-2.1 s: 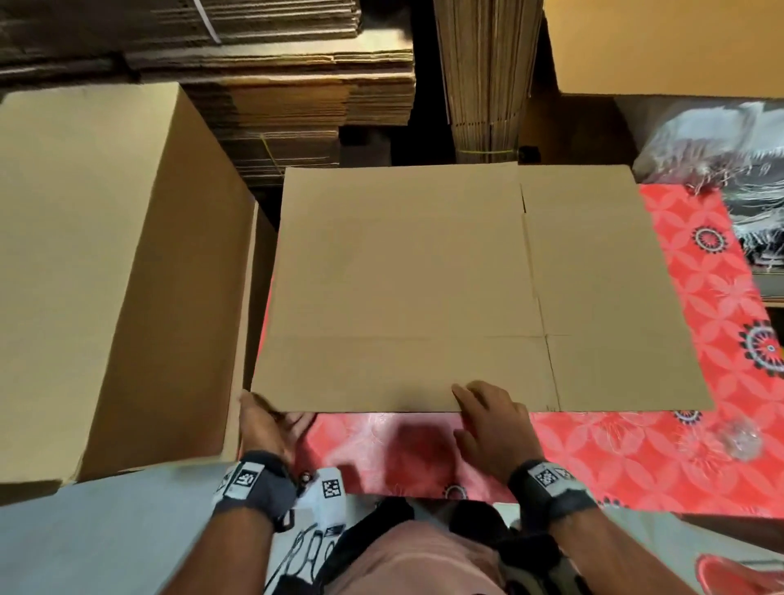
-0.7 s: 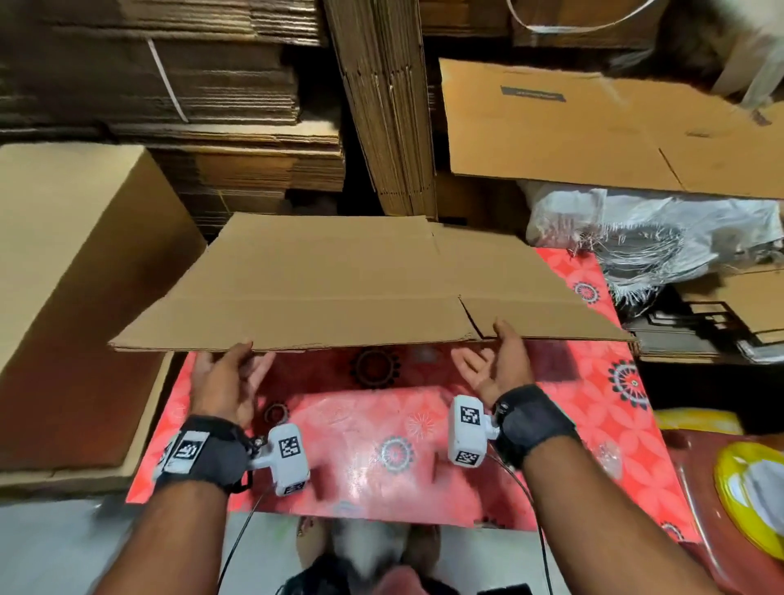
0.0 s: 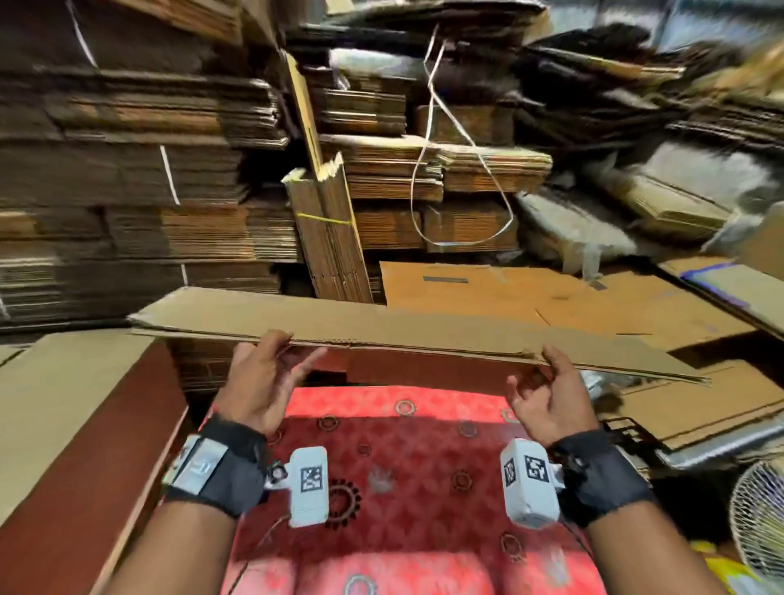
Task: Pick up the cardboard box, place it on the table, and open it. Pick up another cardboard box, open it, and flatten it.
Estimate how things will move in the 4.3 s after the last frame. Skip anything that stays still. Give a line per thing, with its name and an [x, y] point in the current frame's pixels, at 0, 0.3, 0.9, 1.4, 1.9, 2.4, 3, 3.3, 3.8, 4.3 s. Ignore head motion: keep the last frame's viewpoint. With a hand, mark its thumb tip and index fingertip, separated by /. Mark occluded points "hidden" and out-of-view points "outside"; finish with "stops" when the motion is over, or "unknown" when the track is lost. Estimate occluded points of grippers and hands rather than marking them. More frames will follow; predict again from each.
flattened brown cardboard box: [398, 329] [504, 293] [537, 259] [504, 298] [490, 292] stops
left hand: [293, 334]/[287, 341] [409, 291]/[403, 283] [483, 264]/[472, 261] [463, 320]/[467, 324] [465, 321]/[438, 317] [483, 331]/[472, 322] [466, 378]/[455, 369] [351, 498]/[326, 475] outside outside
right hand: [538, 347]/[536, 355] [676, 311]/[667, 316] [639, 265]/[631, 268] [563, 328]/[560, 331] [545, 320]/[543, 329] [548, 313]/[543, 319] [489, 361]/[482, 365] [380, 462]/[361, 438] outside outside

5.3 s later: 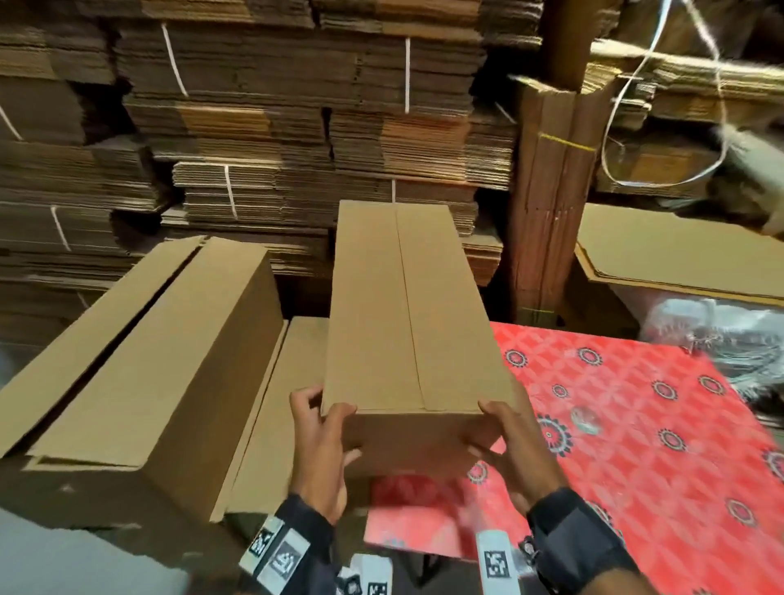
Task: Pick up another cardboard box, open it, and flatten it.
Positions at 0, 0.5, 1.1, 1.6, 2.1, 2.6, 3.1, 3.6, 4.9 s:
long brown cardboard box: [410, 331] [583, 407] [609, 386] [603, 387] [590, 391] [567, 384] [582, 387] [592, 391] [585, 372]
left hand: [348, 403]/[329, 380] [551, 467]/[564, 432] [639, 466]/[636, 427] [642, 469]/[645, 429] [613, 518]/[598, 471] [626, 505]/[583, 473] [628, 519]/[602, 485] [663, 568]/[625, 542] [629, 462]/[624, 448]
right hand: [484, 404]/[491, 371] [699, 520]/[691, 473] [772, 485]/[757, 445] [776, 483]/[769, 443] [685, 528]/[680, 458] [670, 497]/[669, 421] [757, 538]/[741, 480] [723, 515]/[698, 441] [697, 518]/[656, 447]

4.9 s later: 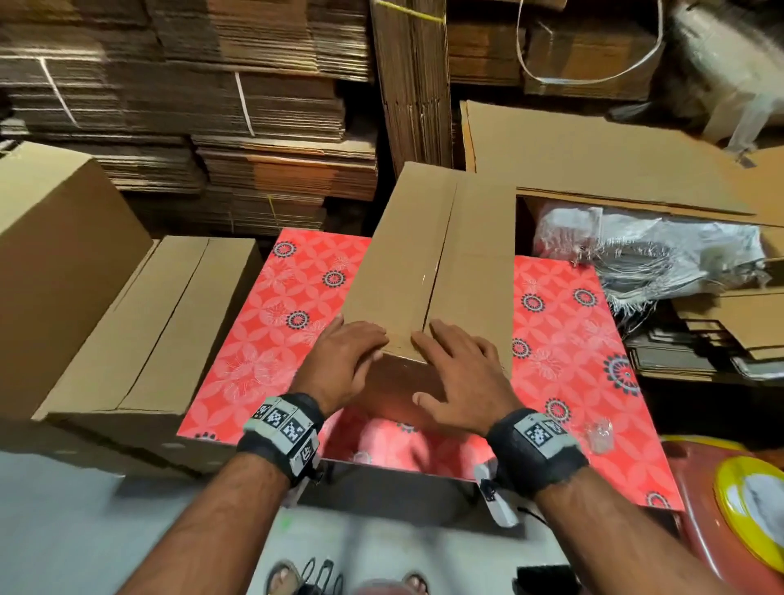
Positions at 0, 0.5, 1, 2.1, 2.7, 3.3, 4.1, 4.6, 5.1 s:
strip of clear tape: [439, 264] [439, 264] [439, 264] [439, 264] [420, 312] [427, 334] [438, 316] [414, 294] [386, 282]
left hand: [375, 353]/[385, 342] [373, 350]/[376, 340] [374, 351]/[376, 344] [376, 355]/[380, 338] [376, 354]/[381, 338] [392, 381]/[399, 363] [504, 411]/[465, 387] [396, 403]/[390, 374] [387, 317]/[328, 295]
right hand: [419, 400]/[416, 339] [404, 349]/[403, 348] [406, 356]/[400, 356] [413, 369]/[414, 345] [406, 370]/[416, 358] [455, 347]/[438, 337] [471, 308]/[462, 308] [456, 289]/[450, 282] [404, 286]/[416, 273]

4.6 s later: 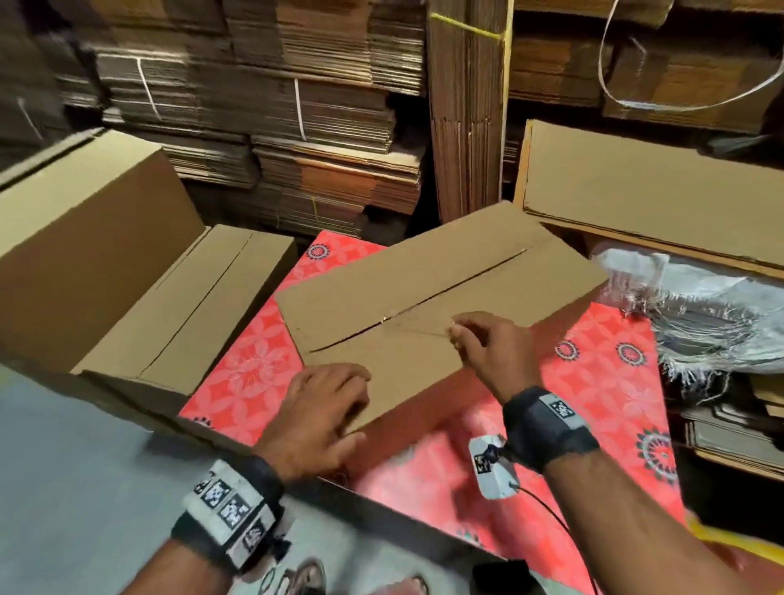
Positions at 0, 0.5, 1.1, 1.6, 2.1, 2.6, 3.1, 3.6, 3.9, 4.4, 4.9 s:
long brown cardboard box: [435, 319] [430, 324] [379, 333] [358, 329] [347, 328] [353, 324] [354, 324] [373, 324] [377, 322] [356, 308] [369, 308]
strip of clear tape: [414, 324] [379, 302] [372, 289] [289, 284] [374, 313] [412, 318] [459, 315] [548, 330] [581, 336] [582, 334] [660, 447]
left hand: [363, 440]/[362, 407] [371, 347]/[324, 310] [292, 334]/[287, 289] [289, 332]/[291, 290] [271, 317]/[289, 278] [370, 351]/[368, 296] [418, 413]/[408, 311] [485, 429]/[470, 326] [513, 438]/[486, 333] [467, 415]/[447, 320] [487, 419]/[463, 326]
right hand: [457, 327]/[452, 318] [401, 315]/[418, 303] [473, 319]/[470, 324] [360, 302]/[400, 297] [469, 340]/[481, 320] [457, 326]/[495, 331] [497, 349]/[498, 346] [583, 349]/[564, 363] [567, 321]/[553, 349] [576, 343]/[586, 335] [631, 454]/[625, 448]

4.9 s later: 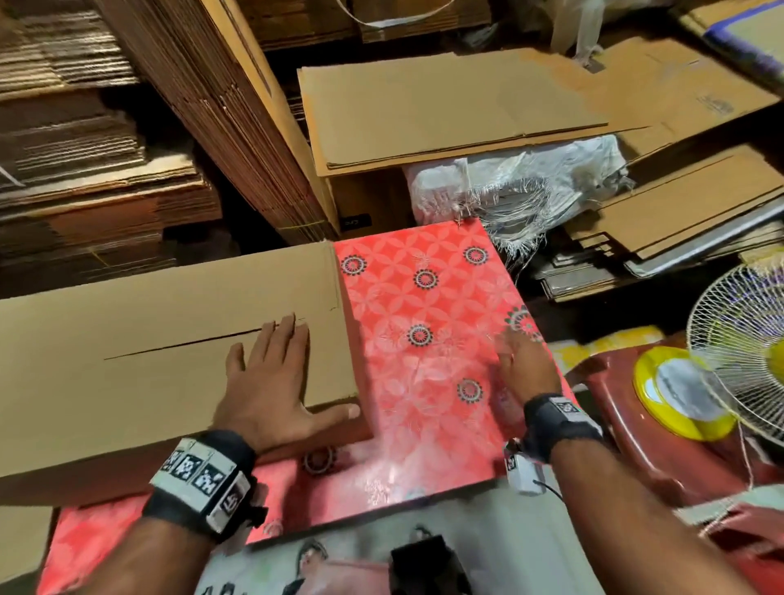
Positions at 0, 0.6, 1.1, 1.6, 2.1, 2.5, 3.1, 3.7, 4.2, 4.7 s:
long brown cardboard box: [172, 368] [217, 347] [224, 353] [198, 364] [170, 372] [193, 373] [122, 409] [174, 401] [155, 369] [238, 345]
strip of clear tape: [506, 337] [473, 395] [480, 398] hidden hidden hidden [414, 446] [414, 446] [414, 446] hidden
left hand: [356, 406]/[302, 322] [379, 396]/[324, 324] [381, 395]/[325, 321] [379, 396]/[325, 318] [380, 392]/[336, 314] [184, 432]/[161, 329] [113, 438]/[113, 396] [145, 515]/[178, 445] [78, 414]/[77, 383] [178, 407]/[142, 345]
right hand: [498, 347]/[494, 342] [492, 418]/[485, 396] [461, 422]/[482, 388] [499, 404]/[478, 376] [330, 301]/[326, 290] [246, 366]/[256, 327] outside [212, 302]/[204, 281] [251, 170]/[239, 155] [291, 289]/[317, 307]

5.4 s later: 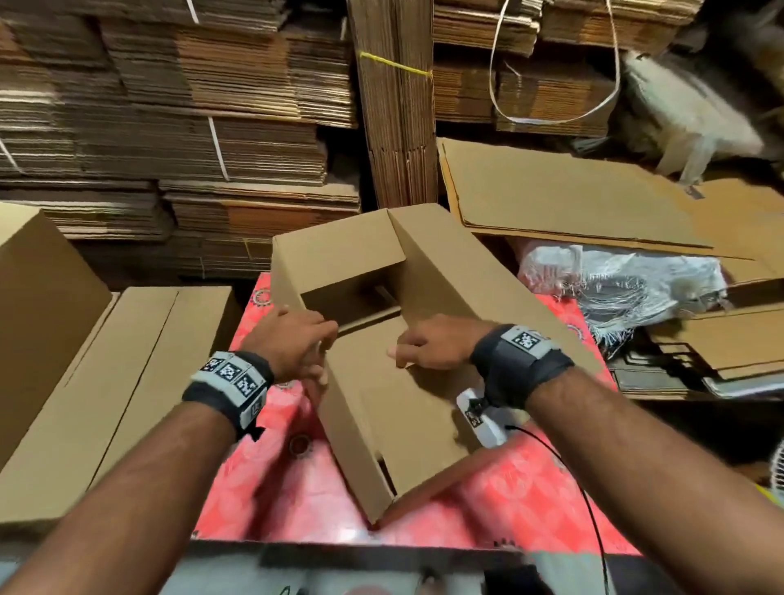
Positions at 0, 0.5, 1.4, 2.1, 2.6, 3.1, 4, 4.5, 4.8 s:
long brown cardboard box: [404, 356] [400, 351] [393, 346] [402, 331] [388, 357] [403, 317] [406, 325] [413, 331] [413, 329]
left hand: [328, 380]/[327, 345] [425, 435]/[394, 398] [263, 297]/[247, 267] [292, 341]/[264, 326] [312, 311]/[287, 278] [308, 354]/[291, 305] [380, 412]/[386, 358] [397, 323]/[401, 274] [395, 337]/[391, 298]
right hand: [385, 352]/[400, 368] [538, 402]/[574, 375] [551, 365]/[548, 354] [478, 375]/[498, 356] [477, 308]/[507, 292] [450, 341]/[470, 317] [443, 382]/[440, 355] [443, 335]/[457, 288] [466, 348]/[467, 296]

